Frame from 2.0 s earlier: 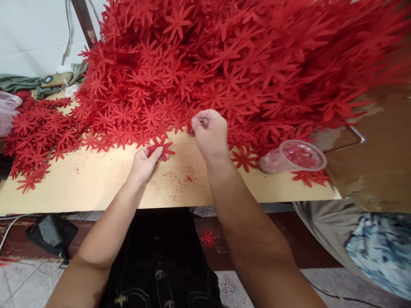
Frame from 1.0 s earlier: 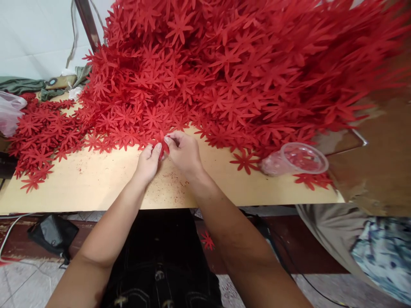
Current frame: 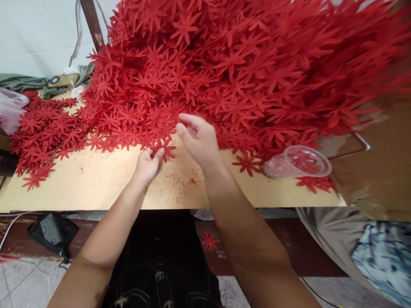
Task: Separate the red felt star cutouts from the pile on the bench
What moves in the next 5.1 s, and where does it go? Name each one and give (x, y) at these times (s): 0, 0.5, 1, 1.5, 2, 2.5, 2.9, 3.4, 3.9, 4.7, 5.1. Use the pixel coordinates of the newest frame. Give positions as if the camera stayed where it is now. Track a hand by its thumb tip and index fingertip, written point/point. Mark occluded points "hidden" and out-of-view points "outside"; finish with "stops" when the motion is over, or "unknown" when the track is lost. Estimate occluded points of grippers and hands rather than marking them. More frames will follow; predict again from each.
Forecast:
small stack of red felt star cutouts: (164, 151) (163, 151) (163, 153) (163, 151) (179, 144) (172, 151) (157, 148) (155, 147) (154, 148) (149, 142) (157, 155)
left hand: (167, 147)/(165, 148) (159, 139)/(160, 159) (167, 147)/(163, 148) (157, 138)/(158, 158) (152, 140)/(144, 132) (150, 138)/(147, 144) (156, 139)/(150, 145) (146, 138)/(141, 143) (149, 140)/(142, 144) (150, 138)/(144, 143) (158, 138)/(154, 156)
right hand: (172, 127)/(173, 118) (163, 142)/(161, 147) (161, 127)/(164, 110) (159, 144)/(168, 145) (172, 135)/(179, 141) (167, 141)/(172, 153) (163, 138)/(162, 133) (163, 148)/(165, 146) (160, 148)/(161, 144) (183, 123)/(182, 110) (151, 150)/(155, 146)

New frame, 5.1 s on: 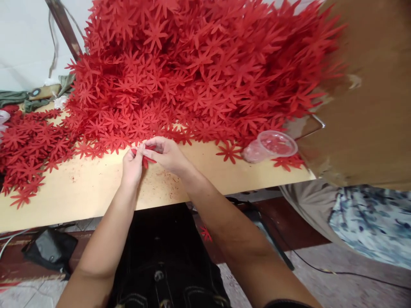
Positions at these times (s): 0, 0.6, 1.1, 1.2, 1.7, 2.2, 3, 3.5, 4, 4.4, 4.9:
small stack of red felt star cutouts: (146, 157) (152, 151) (156, 149) (154, 150) (150, 154) (153, 148) (169, 141) (153, 152) (133, 148) (155, 153) (140, 145)
single red felt star cutout: hidden hidden (165, 136) (175, 123) hidden hidden hidden hidden hidden hidden hidden
left hand: (144, 140)/(143, 158) (156, 146)/(148, 154) (159, 150)/(152, 150) (156, 149)/(149, 151) (148, 143)/(146, 159) (154, 147)/(152, 150) (141, 140)/(133, 136) (149, 142)/(146, 146) (132, 136)/(131, 154) (160, 149)/(155, 143) (141, 141)/(137, 144)
right hand: (139, 152)/(143, 148) (159, 128)/(158, 123) (163, 132)/(160, 135) (173, 125)/(168, 121) (144, 150)/(149, 148) (151, 149)/(156, 146) (164, 138)/(168, 146) (149, 161)/(151, 157) (165, 130)/(175, 140) (149, 142)/(163, 149) (170, 121)/(176, 132)

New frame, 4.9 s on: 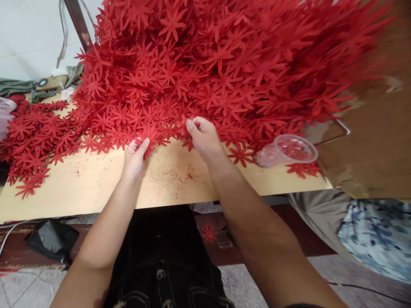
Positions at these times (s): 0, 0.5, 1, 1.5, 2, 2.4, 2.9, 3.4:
small stack of red felt star cutouts: (148, 141) (156, 151) (156, 148) (156, 152) (121, 138) (74, 142) hidden hidden
bunch of red felt star cutouts: hidden hidden hidden hidden (148, 148) (148, 148) (148, 148) (161, 155)
left hand: (149, 137)/(145, 141) (162, 139)/(155, 148) (162, 142)/(156, 147) (154, 140)/(157, 154) (114, 134)/(119, 127) (73, 142)/(75, 141) (68, 123)/(77, 113) (150, 138)/(159, 131)
right hand: (181, 118)/(186, 129) (158, 138)/(157, 134) (172, 132)/(174, 133) (156, 153)/(158, 152) (189, 133)/(192, 120) (190, 139)/(187, 136) (168, 135)/(158, 140) (161, 141)/(157, 160)

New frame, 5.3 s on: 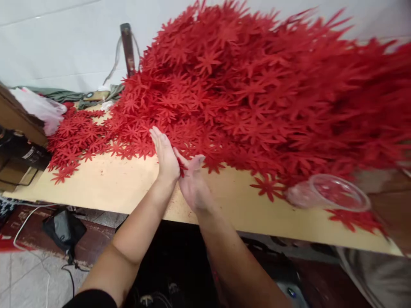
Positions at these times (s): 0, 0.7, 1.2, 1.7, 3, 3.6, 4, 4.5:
bunch of red felt star cutouts: (180, 166) (189, 156) (184, 157) (171, 163) (186, 150) stops
right hand: (202, 152)/(171, 138) (203, 140)/(186, 130) (195, 133)/(187, 128) (161, 156)/(152, 145) (195, 141)/(196, 127) (196, 130)/(180, 139) (190, 135)/(180, 134) (192, 134)/(180, 129)

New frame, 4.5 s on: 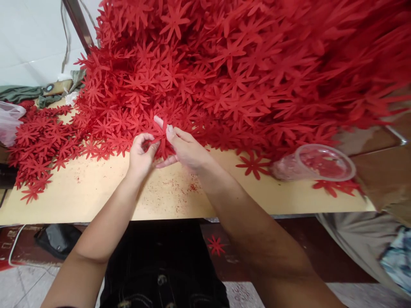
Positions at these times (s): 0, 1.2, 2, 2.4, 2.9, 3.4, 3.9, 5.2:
left hand: (154, 138)/(148, 139) (163, 144)/(155, 137) (161, 141)/(152, 136) (158, 140)/(152, 128) (132, 127)/(126, 130) (164, 145)/(159, 136) (154, 137)/(144, 123) (159, 136)/(151, 146)
right hand: (162, 126)/(150, 121) (174, 121)/(183, 128) (183, 115)/(191, 125) (188, 113)/(194, 116) (186, 110)/(190, 117) (156, 140)/(176, 145) (181, 121)/(184, 111) (168, 122)/(174, 132)

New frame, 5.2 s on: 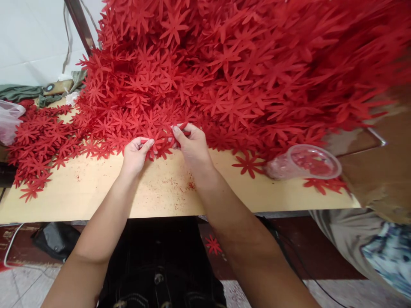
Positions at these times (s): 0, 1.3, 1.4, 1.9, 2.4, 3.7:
left hand: (160, 136)/(152, 145) (158, 135)/(147, 147) (159, 135)/(148, 147) (153, 135)/(147, 129) (157, 141)/(155, 129) (156, 136)/(153, 140)
right hand: (168, 123)/(174, 132) (166, 135)/(170, 133) (164, 138)/(166, 137) (179, 127)/(182, 126) (170, 130)/(172, 134) (166, 132)/(170, 133)

